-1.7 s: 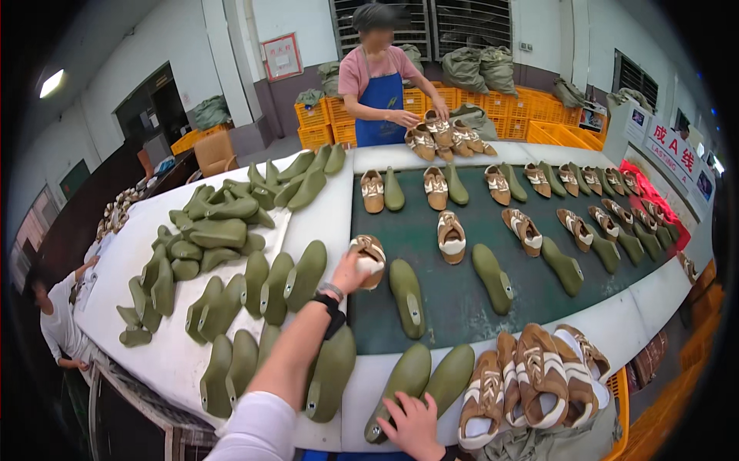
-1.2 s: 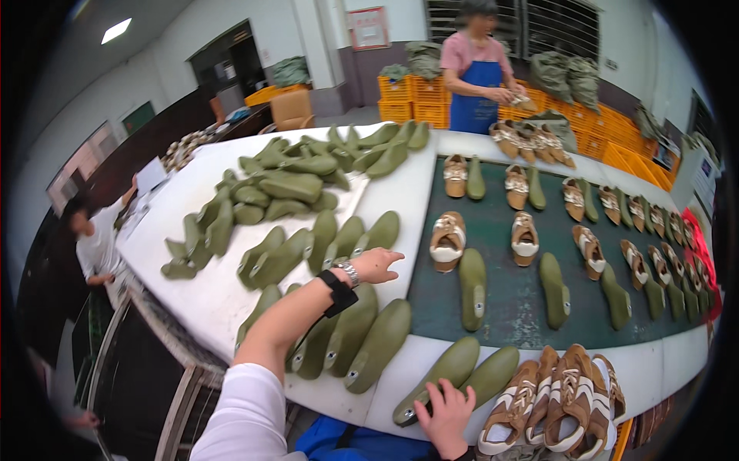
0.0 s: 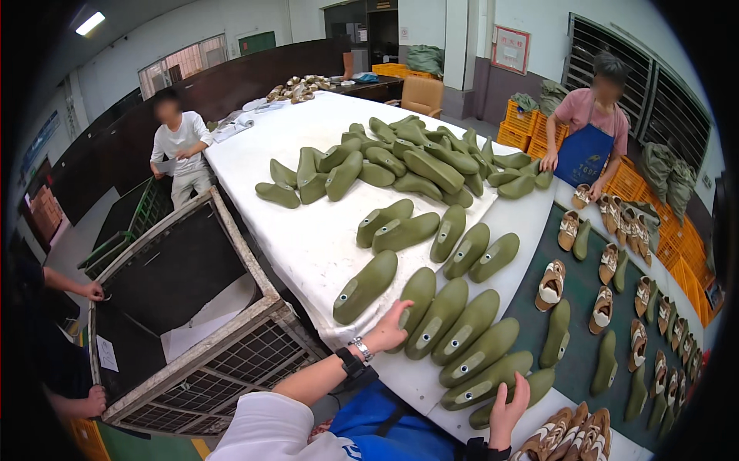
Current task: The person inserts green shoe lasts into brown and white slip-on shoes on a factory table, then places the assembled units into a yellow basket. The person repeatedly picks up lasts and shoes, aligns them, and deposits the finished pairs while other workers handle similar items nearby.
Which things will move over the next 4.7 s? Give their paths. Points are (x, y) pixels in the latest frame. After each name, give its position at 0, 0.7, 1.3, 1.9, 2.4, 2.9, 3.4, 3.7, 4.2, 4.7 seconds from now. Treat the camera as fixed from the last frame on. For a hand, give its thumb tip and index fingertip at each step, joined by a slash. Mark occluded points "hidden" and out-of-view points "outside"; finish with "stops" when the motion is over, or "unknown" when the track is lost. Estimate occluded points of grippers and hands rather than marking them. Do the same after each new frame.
green shoe last: (365, 286) (367, 286) (401, 300) stops
green shoe last: (344, 175) (344, 175) (344, 175) (341, 177) (362, 216) (389, 221) (401, 216) stops
green shoe last: (313, 189) (313, 189) (313, 189) (313, 189) (313, 189) (313, 189) (329, 180) (333, 187) (380, 212) (380, 212)
left hand: (401, 331)/(410, 303) (367, 287)/(362, 260) (397, 306)/(392, 293) (335, 192)/(326, 182) (342, 234)/(335, 226) (385, 239)/(381, 223) (322, 188)/(320, 178) (332, 198)/(319, 199) (289, 202)/(284, 192) (273, 214)/(260, 199)
right hand: (503, 389)/(516, 377) (497, 390)/(507, 383) (500, 393)/(510, 386) (502, 406)/(512, 395) (507, 400)/(513, 393) (506, 395)/(512, 388) (513, 399)/(516, 392) (515, 395)/(518, 390) stops

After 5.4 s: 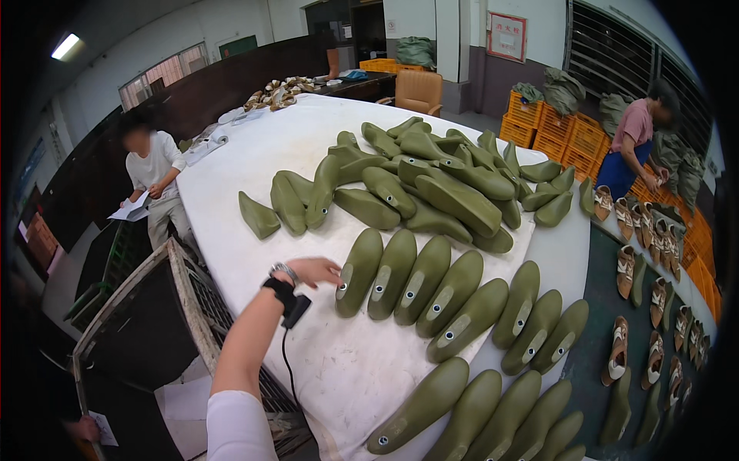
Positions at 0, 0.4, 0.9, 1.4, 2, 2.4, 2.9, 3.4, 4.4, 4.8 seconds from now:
green shoe last: (322, 190) (324, 185) (317, 242) (328, 345) (614, 352) (582, 370) (585, 373) (605, 385) stops
left hand: (340, 284)/(339, 271) (326, 221)/(308, 189) (306, 266)/(302, 264) (294, 340)/(317, 349) (601, 339)/(593, 342) (574, 369)/(579, 338) (585, 380)/(577, 354) outside outside outside

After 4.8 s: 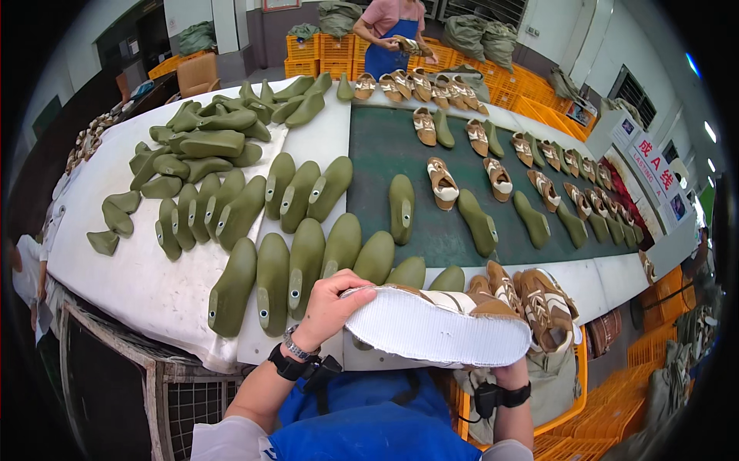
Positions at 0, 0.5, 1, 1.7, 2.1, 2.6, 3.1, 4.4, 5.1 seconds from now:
green shoe last: (401, 209) (401, 209) (401, 209) (401, 209) (401, 209) (416, 205) (440, 210) stops
brown and white shoe: (439, 323) (459, 283) (531, 310) (491, 68) (380, 162) (402, 172) stops
left hand: (372, 295)/(374, 288) (353, 309)/(344, 274) (344, 326)/(340, 292) (326, 308)/(317, 278) (324, 316)/(316, 286) (326, 314)/(314, 287) (344, 302)/(326, 278) (364, 299)/(350, 284) (362, 306)/(349, 295)
right hand: (507, 321)/(485, 317) (514, 296)/(507, 282) (547, 311)/(544, 304) (499, 62)/(501, 58) (378, 187)/(380, 182) (413, 222)/(426, 212) (439, 257)/(433, 234) (380, 313)/(392, 299) (399, 309)/(400, 303)

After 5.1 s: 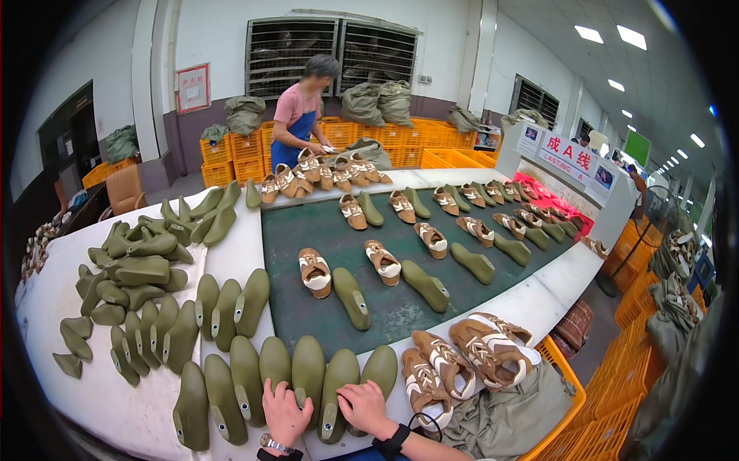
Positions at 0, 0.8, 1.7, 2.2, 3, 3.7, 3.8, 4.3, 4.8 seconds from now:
brown and white shoe: hidden hidden hidden hidden (248, 198) (234, 323) (236, 322) (219, 312) (341, 339)
brown and white shoe: hidden hidden hidden hidden (246, 215) (189, 345) (191, 344) (192, 343) (389, 391)
left hand: (307, 402)/(291, 395) (316, 399)/(298, 399) (318, 394)/(302, 396) (319, 394)/(303, 396) (319, 396)/(302, 396) (250, 331)/(222, 299) (250, 323)/(221, 289) (227, 317)/(213, 300) (327, 363)/(326, 332)
right hand: (340, 397)/(339, 392) (350, 395)/(349, 392) (352, 391)/(350, 385) (353, 390)/(351, 384) (354, 391)/(351, 386) (348, 396)/(347, 392) (348, 396)/(347, 392) (344, 397)/(344, 393) (371, 418)/(391, 358)

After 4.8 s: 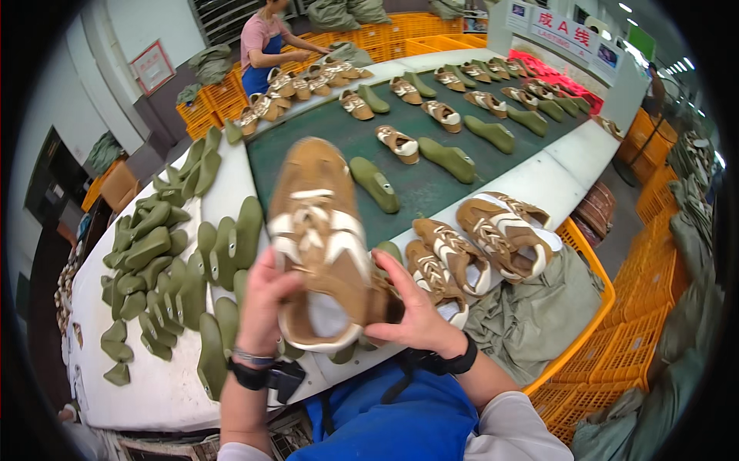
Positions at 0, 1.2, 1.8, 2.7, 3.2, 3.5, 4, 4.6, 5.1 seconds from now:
brown and white shoe: (319, 244) (397, 289) (407, 290) stops
brown and white shoe: (381, 297) (426, 278) (434, 283) stops
left hand: (300, 276)/(295, 241) (375, 325)/(363, 290) (263, 357)/(239, 343) (242, 345)/(228, 338) (241, 346)/(232, 340) (246, 352)/(240, 343) (254, 348)/(247, 343) (253, 350)/(246, 345) (348, 352)/(331, 323)
right hand: (364, 333)/(374, 257) (419, 342)/(409, 324) (344, 339)/(333, 323) (313, 348)/(318, 340) (312, 348)/(318, 341) (324, 350)/(326, 344) (333, 347)/(330, 338) (329, 351)/(327, 339) (339, 343)/(333, 328)

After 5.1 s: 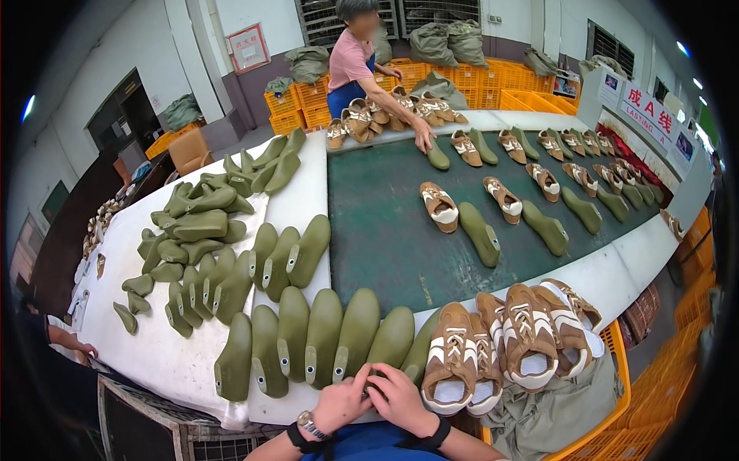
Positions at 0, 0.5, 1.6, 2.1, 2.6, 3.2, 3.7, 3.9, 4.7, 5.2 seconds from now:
brown and white shoe: (450, 357) (451, 352) (439, 365) (369, 216) stops
green shoe last: (389, 346) (399, 274) (422, 243) stops
left hand: (372, 397)/(366, 366) (405, 280)/(391, 258) (418, 414)/(431, 380) (371, 238)/(369, 222) (356, 259)/(358, 235) (317, 382)/(301, 349) (334, 339)/(310, 321) (330, 338)/(313, 327) (308, 339)/(296, 331) (307, 340)/(296, 331)
right hand: (369, 389)/(369, 375) (421, 410)/(423, 398) (422, 399)/(428, 385) (442, 393)/(447, 372) (445, 392)/(447, 373) (367, 391)/(363, 369) (415, 357)/(411, 340) (399, 362)/(386, 351) (352, 365)/(351, 362) (349, 367)/(350, 364)

